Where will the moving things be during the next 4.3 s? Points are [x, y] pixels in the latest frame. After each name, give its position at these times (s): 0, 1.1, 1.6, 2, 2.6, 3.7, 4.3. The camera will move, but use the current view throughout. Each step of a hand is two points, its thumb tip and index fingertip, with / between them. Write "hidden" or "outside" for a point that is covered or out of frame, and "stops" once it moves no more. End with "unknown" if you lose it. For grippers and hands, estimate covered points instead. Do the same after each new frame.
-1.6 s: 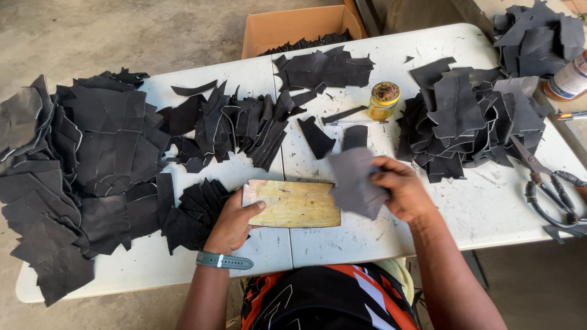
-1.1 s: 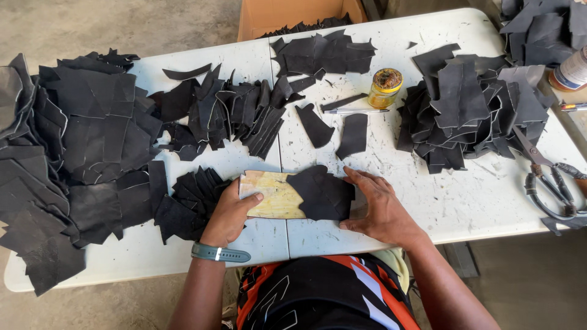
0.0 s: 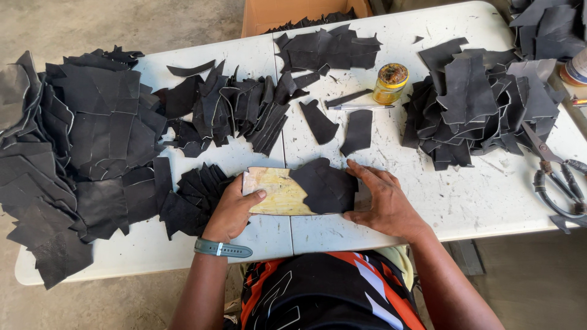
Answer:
yellowish wooden board: [292, 192] [296, 189] [298, 190] [302, 188] [306, 192] stops
joined black leather panel: [325, 187] [337, 182] [322, 188] [335, 189] [337, 188] [335, 192] [334, 195]
left hand: [264, 191]/[265, 173] [267, 188]/[268, 171] [309, 195]/[291, 175] [326, 200]/[305, 181] [300, 176]/[276, 150] [291, 180]/[295, 171] [327, 186]/[331, 172]
right hand: [347, 219]/[350, 159] [342, 221]/[357, 166] [354, 218]/[363, 162] [355, 219]/[362, 166] [358, 222]/[369, 157] [349, 197]/[358, 191] [347, 191]/[343, 183]

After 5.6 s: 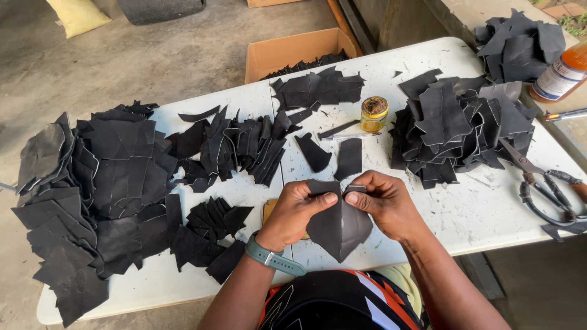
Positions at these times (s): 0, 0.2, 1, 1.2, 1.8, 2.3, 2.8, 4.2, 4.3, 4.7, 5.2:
joined black leather panel: [338, 220] [336, 214] [337, 214] [336, 221] [333, 200] [337, 199] [333, 197] [333, 191] [332, 190] [334, 193] [327, 194]
left hand: [333, 195]/[338, 191] [328, 192]/[335, 190] [333, 192]/[337, 190] [335, 194]/[337, 191] [325, 220]/[318, 192] [331, 222]/[326, 190] [329, 220]/[321, 193] [326, 224]/[317, 193] [326, 221]/[314, 193] [322, 227]/[312, 195] [319, 214]/[318, 195]
right hand: [350, 193]/[347, 190] [352, 191]/[346, 188] [347, 189]/[345, 190] [342, 193]/[347, 191] [347, 215]/[341, 203] [352, 222]/[345, 218] [341, 223]/[339, 219] [334, 227]/[333, 213] [331, 224]/[330, 212] [338, 228]/[336, 209] [338, 222]/[332, 214]

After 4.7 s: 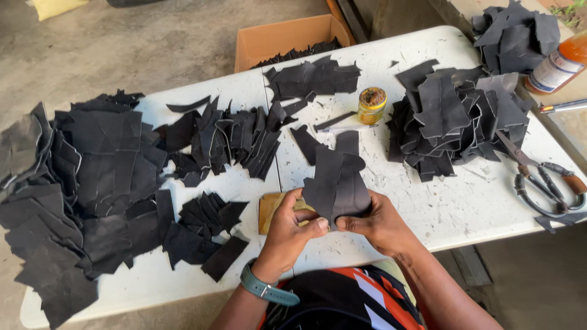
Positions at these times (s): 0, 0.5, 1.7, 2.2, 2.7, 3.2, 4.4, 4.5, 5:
joined black leather panel: [336, 186] [330, 187] [328, 214] [329, 225] [328, 210] [319, 183] [321, 195] [323, 193] [323, 209]
left hand: [323, 221]/[311, 188] [321, 208]/[318, 188] [325, 213]/[323, 196] [323, 216]/[328, 201] [326, 203]/[321, 191] [317, 204]/[319, 175] [319, 219]/[325, 189] [318, 219]/[324, 190] [316, 216]/[318, 196]
right hand: [339, 222]/[337, 203] [339, 216]/[333, 207] [340, 211]/[335, 209] [344, 216]/[330, 207] [335, 207]/[346, 206] [336, 201]/[331, 200] [328, 214]/[328, 215] [331, 217]/[330, 218] [332, 207]/[327, 208]

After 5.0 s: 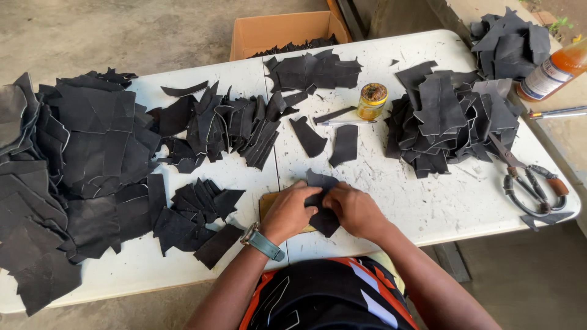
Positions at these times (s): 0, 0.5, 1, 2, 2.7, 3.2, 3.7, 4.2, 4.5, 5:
yellowish wooden board: [303, 211] [303, 211] [303, 211] [303, 211] [303, 211] [303, 211] [303, 211] [303, 211] [321, 214] [333, 220]
joined black leather panel: [323, 202] [321, 204] [320, 201] [320, 204] [324, 214] [327, 202] [338, 204] [342, 200] [446, 106] [432, 117]
left hand: [316, 208]/[318, 188] [313, 219]/[318, 192] [314, 218]/[318, 191] [315, 215]/[316, 190] [313, 231]/[317, 195] [313, 192]/[309, 169] [340, 174]/[339, 171] [321, 185]/[313, 166] [332, 231]/[325, 200] [321, 211]/[314, 187]
right hand: [332, 199]/[327, 200] [328, 204]/[326, 208] [327, 208]/[326, 209] [327, 198]/[326, 199] [333, 206]/[329, 205] [347, 185]/[339, 176] [350, 179]/[351, 183] [350, 182]/[355, 166] [444, 96]/[481, 68] [371, 157]/[372, 151]

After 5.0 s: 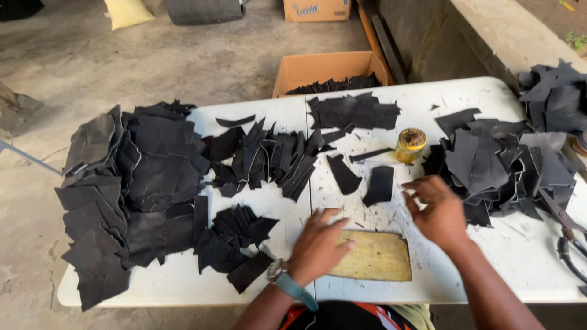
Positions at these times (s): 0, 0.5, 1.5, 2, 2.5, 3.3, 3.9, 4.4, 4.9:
flared black leather scrap: [344, 174] [346, 174] [274, 209] [214, 157] [251, 151] [220, 167] hidden hidden hidden
tapered black leather scrap: hidden hidden hidden [271, 168] [333, 193] [334, 184] stops
rounded black leather scrap: hidden hidden hidden hidden hidden hidden [268, 180] [282, 175] [234, 159]
left hand: [352, 244]/[346, 218] [343, 248]/[330, 214] [268, 222]/[269, 213] [264, 185]/[230, 163] [278, 175]/[251, 150] [231, 185]/[229, 172] [275, 181]/[251, 162] [272, 171]/[270, 164] [212, 143]/[207, 146]
right hand: [407, 194]/[408, 188] [354, 181]/[361, 167] [266, 152]/[268, 145] [284, 170]/[287, 166] [339, 193]/[335, 179] [273, 210]/[277, 187] [287, 181]/[289, 183] [284, 197]/[291, 162] [318, 186]/[310, 176]

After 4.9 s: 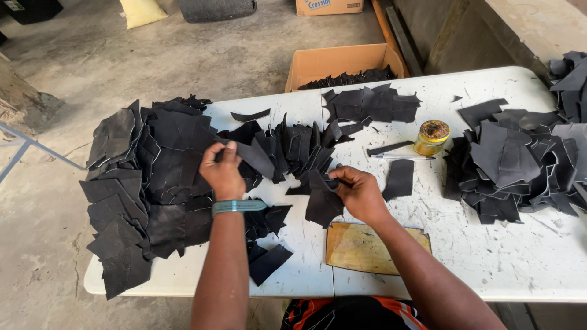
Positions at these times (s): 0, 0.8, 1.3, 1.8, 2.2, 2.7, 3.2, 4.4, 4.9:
yellowish wooden board: [378, 249] [378, 249] [378, 249] [378, 249] [378, 249] [378, 249] [378, 249] [390, 229] [390, 229]
rounded black leather scrap: [254, 158] [336, 235] [339, 249] [335, 249] [335, 246] [340, 244] [338, 242] [340, 234] [341, 235]
pointed black leather scrap: [323, 186] [403, 240] [402, 238] [400, 237] [404, 232] [409, 229] [407, 222] [363, 234] [362, 232]
left hand: [233, 142]/[228, 144] [339, 249]/[316, 224] [331, 239]/[330, 226] [336, 243]/[329, 230] [331, 235]/[330, 227] [339, 234]/[340, 230] [340, 242]/[340, 215] [342, 237]/[342, 213] [342, 238]/[343, 213]
right hand: [337, 185]/[329, 175] [411, 244]/[406, 232] [408, 244]/[403, 233] [407, 245]/[403, 232] [411, 241]/[409, 227] [413, 238]/[413, 224] [418, 232]/[413, 219] [378, 239]/[379, 234] [376, 237]/[378, 232]

